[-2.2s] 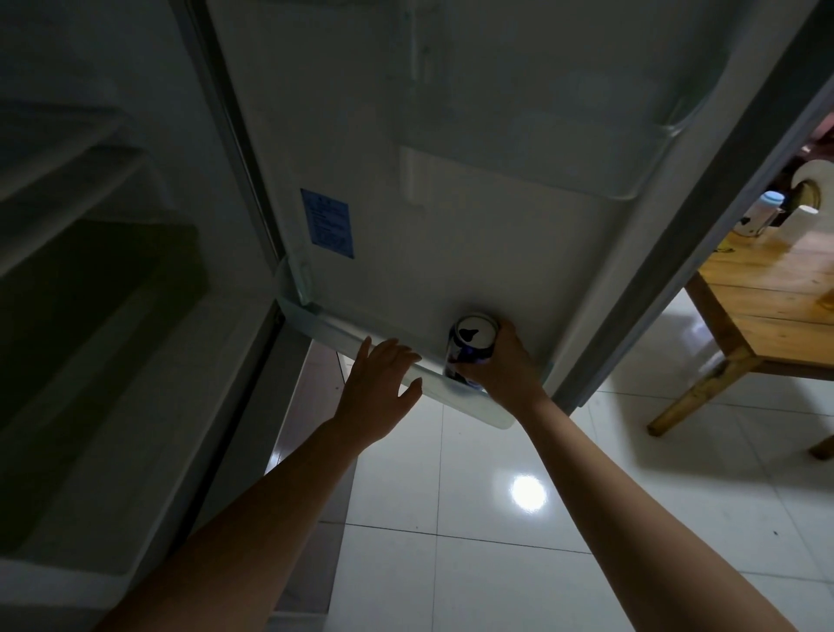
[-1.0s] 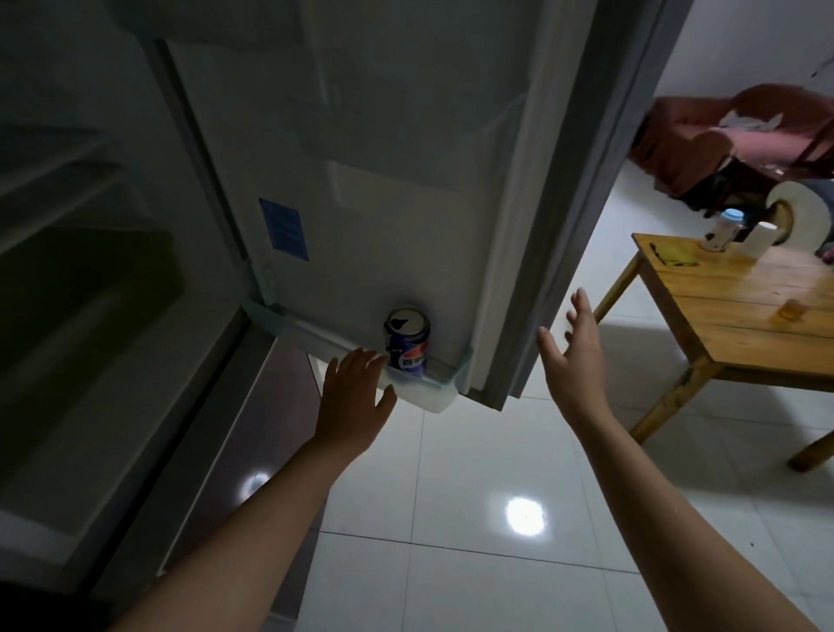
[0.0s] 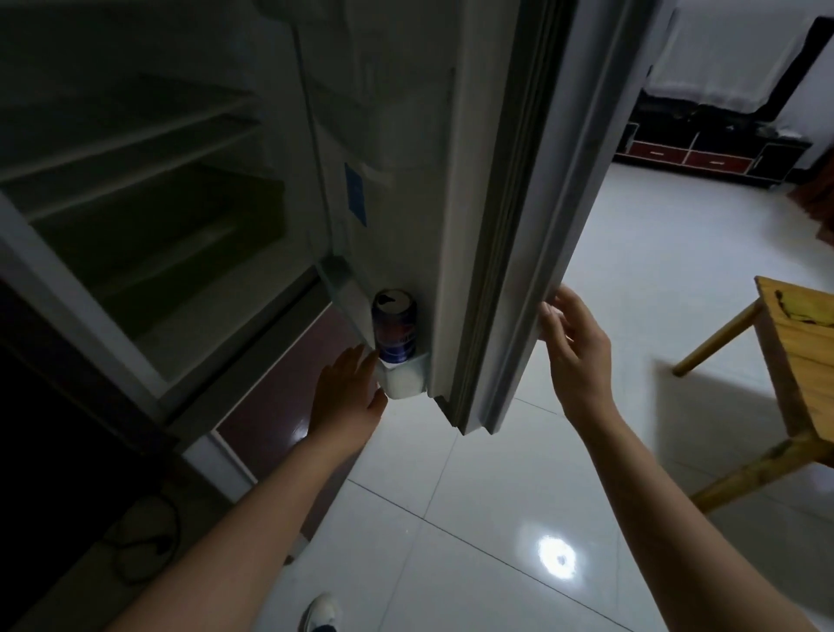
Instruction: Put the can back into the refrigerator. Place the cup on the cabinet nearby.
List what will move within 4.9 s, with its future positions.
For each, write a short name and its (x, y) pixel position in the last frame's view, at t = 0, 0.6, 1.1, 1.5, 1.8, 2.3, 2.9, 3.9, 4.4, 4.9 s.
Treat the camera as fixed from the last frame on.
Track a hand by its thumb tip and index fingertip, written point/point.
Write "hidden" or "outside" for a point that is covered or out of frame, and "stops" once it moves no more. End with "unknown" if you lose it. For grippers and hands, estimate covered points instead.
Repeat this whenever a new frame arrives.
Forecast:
refrigerator door: (469, 195) (340, 209) (182, 200) (116, 194) (93, 193) (96, 196) (112, 219) hidden hidden hidden
left hand: (382, 384)/(374, 342) (266, 407)/(248, 364) (94, 392)/(46, 341) (66, 373)/(25, 312) (67, 380)/(32, 315) (67, 380)/(38, 318) (118, 448)/(124, 398) outside outside outside
right hand: (539, 306)/(536, 280) (322, 353)/(352, 275) (142, 354)/(176, 275) (62, 339)/(88, 264) (28, 336)/(68, 260) (34, 333)/(61, 260) (194, 403)/(208, 350) outside outside outside

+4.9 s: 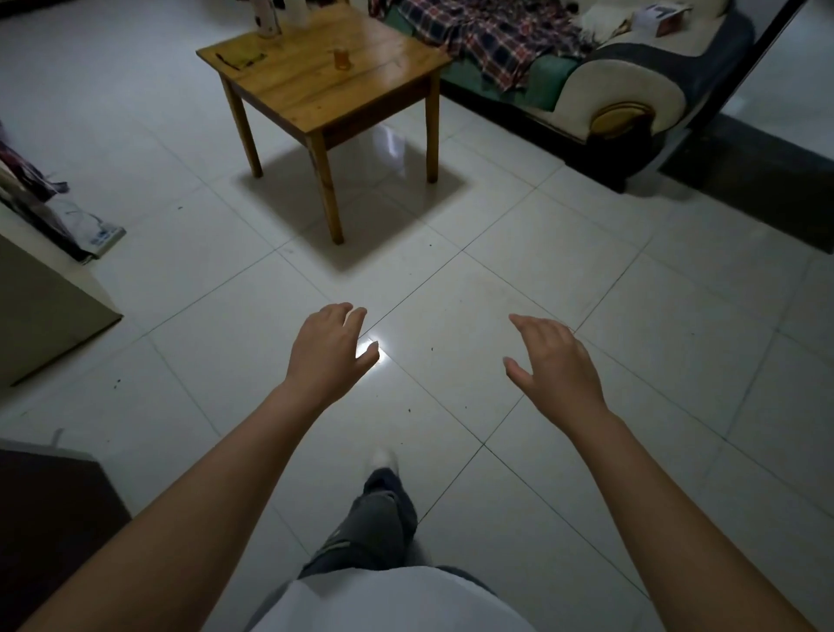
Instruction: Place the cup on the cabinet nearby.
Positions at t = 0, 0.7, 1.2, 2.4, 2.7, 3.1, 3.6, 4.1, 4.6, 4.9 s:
clear plastic cup of amber drink: (341, 59) (341, 59) (341, 59) (341, 59) (341, 59) (341, 59) (341, 59) (340, 55) (340, 38) (337, 8)
left hand: (373, 342)/(359, 309) (420, 161)/(410, 143) (445, 89)/(432, 75) (369, 3)/outside outside (344, 12)/(326, 10) (345, 66)/(328, 62) (348, 80)/(331, 75) (347, 78)/(330, 76) (342, 47)/(324, 46)
right hand: (507, 356)/(516, 315) (510, 167)/(519, 142) (526, 85)/(531, 64) outside outside outside (352, 49)/(349, 39) (341, 57)/(338, 43) (341, 39)/(336, 26) (340, 9)/outside

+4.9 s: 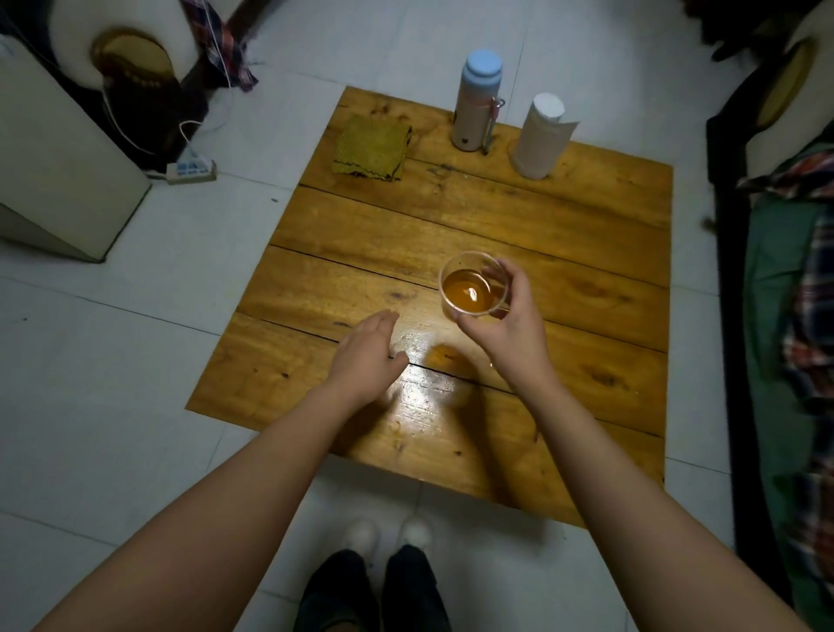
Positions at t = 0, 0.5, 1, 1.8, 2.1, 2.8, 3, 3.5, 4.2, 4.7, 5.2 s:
clear plastic cup of amber drink: (472, 287) (418, 307) (123, 398) outside outside outside outside outside outside outside outside
left hand: (405, 349)/(395, 306) (367, 371)/(381, 311) (111, 489)/(135, 412) outside outside outside outside outside outside outside outside
right hand: (448, 312)/(492, 258) (380, 355)/(439, 257) (72, 488)/(108, 335) outside outside outside outside outside outside outside outside

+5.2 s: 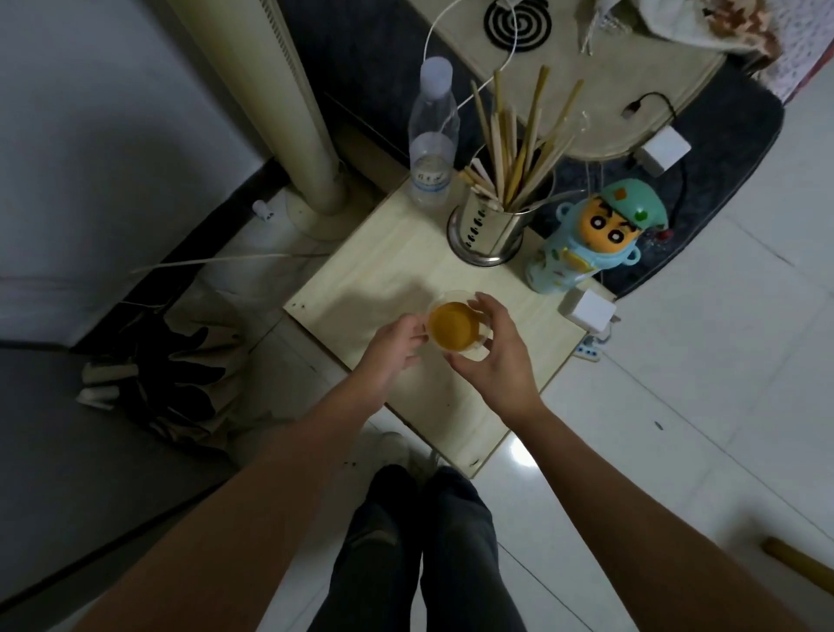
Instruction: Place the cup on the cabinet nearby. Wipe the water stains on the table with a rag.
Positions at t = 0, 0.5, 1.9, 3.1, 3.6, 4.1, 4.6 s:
left hand: (413, 315)/(433, 316) (417, 317)/(439, 324) (429, 305)/(432, 261) outside outside unknown
right hand: (441, 351)/(475, 292) (433, 354)/(467, 308) (563, 373)/(595, 298) outside unknown

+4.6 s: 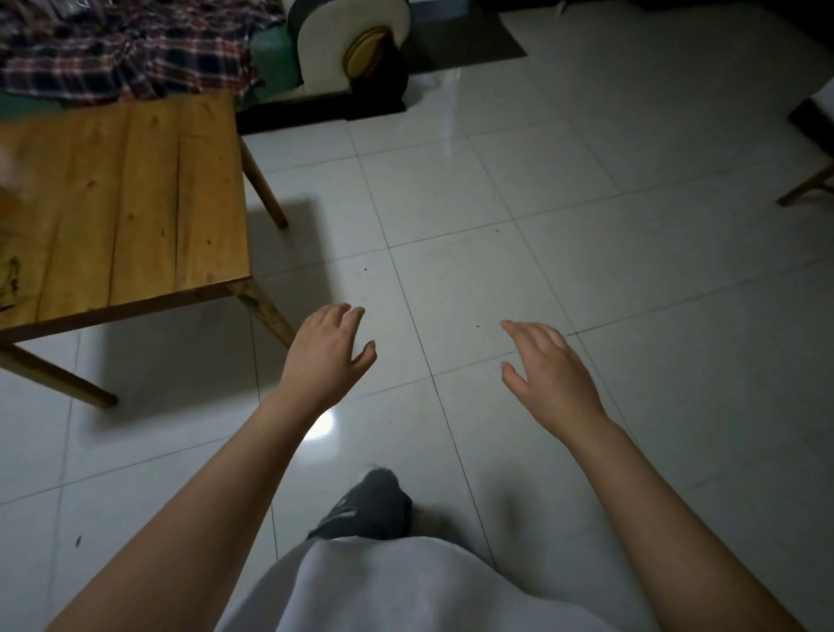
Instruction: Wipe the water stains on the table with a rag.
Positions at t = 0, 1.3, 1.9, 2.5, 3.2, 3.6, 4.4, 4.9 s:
yellow-green rag: (8, 283) (8, 283) (8, 283) (8, 283) (8, 283) (8, 283) (8, 283) outside
left hand: (372, 341)/(358, 307) (360, 54)/(343, 48) (283, 33)/(261, 33) (148, 42)/(119, 45) (108, 78)/(81, 94) (76, 132)/(50, 151) outside outside
right hand: (506, 359)/(506, 318) (441, 42)/(435, 26) outside (191, 7)/outside (103, 38)/(74, 40) (67, 95)/(39, 99) outside outside

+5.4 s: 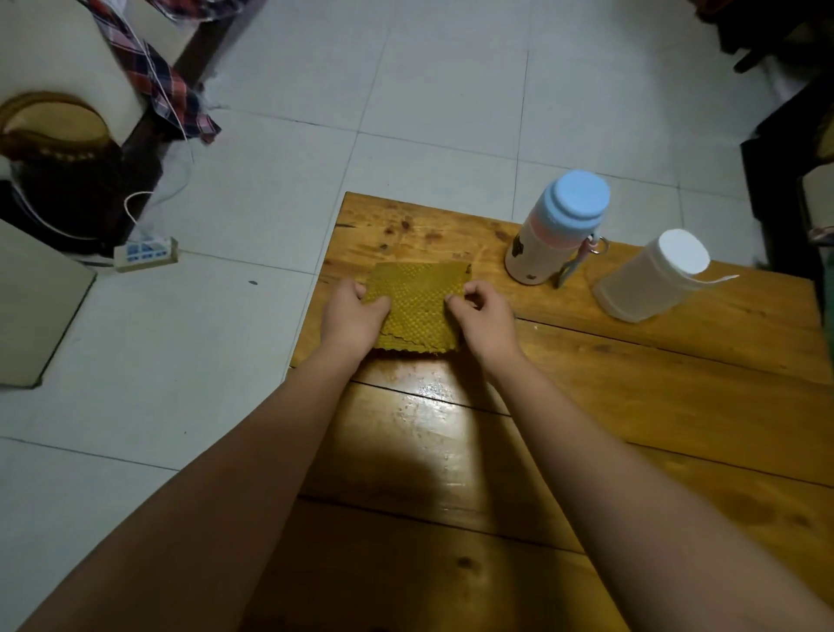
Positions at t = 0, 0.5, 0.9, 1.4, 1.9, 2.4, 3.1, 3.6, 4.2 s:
yellow-green rag: (417, 306) (623, 475) (764, 617) (740, 615) (731, 607) outside outside outside outside
left hand: (384, 295)/(365, 295) (577, 454)/(562, 433) (703, 602)/(700, 585) (627, 627)/(618, 584) outside/(503, 592) outside/(478, 589) outside/(462, 588) stops
right hand: (447, 296)/(457, 302) (670, 472)/(695, 489) (823, 631)/outside (787, 631)/(802, 589) (706, 599)/(722, 547) outside/(639, 588) (642, 622)/(663, 567) outside/(623, 624) outside/(558, 603)

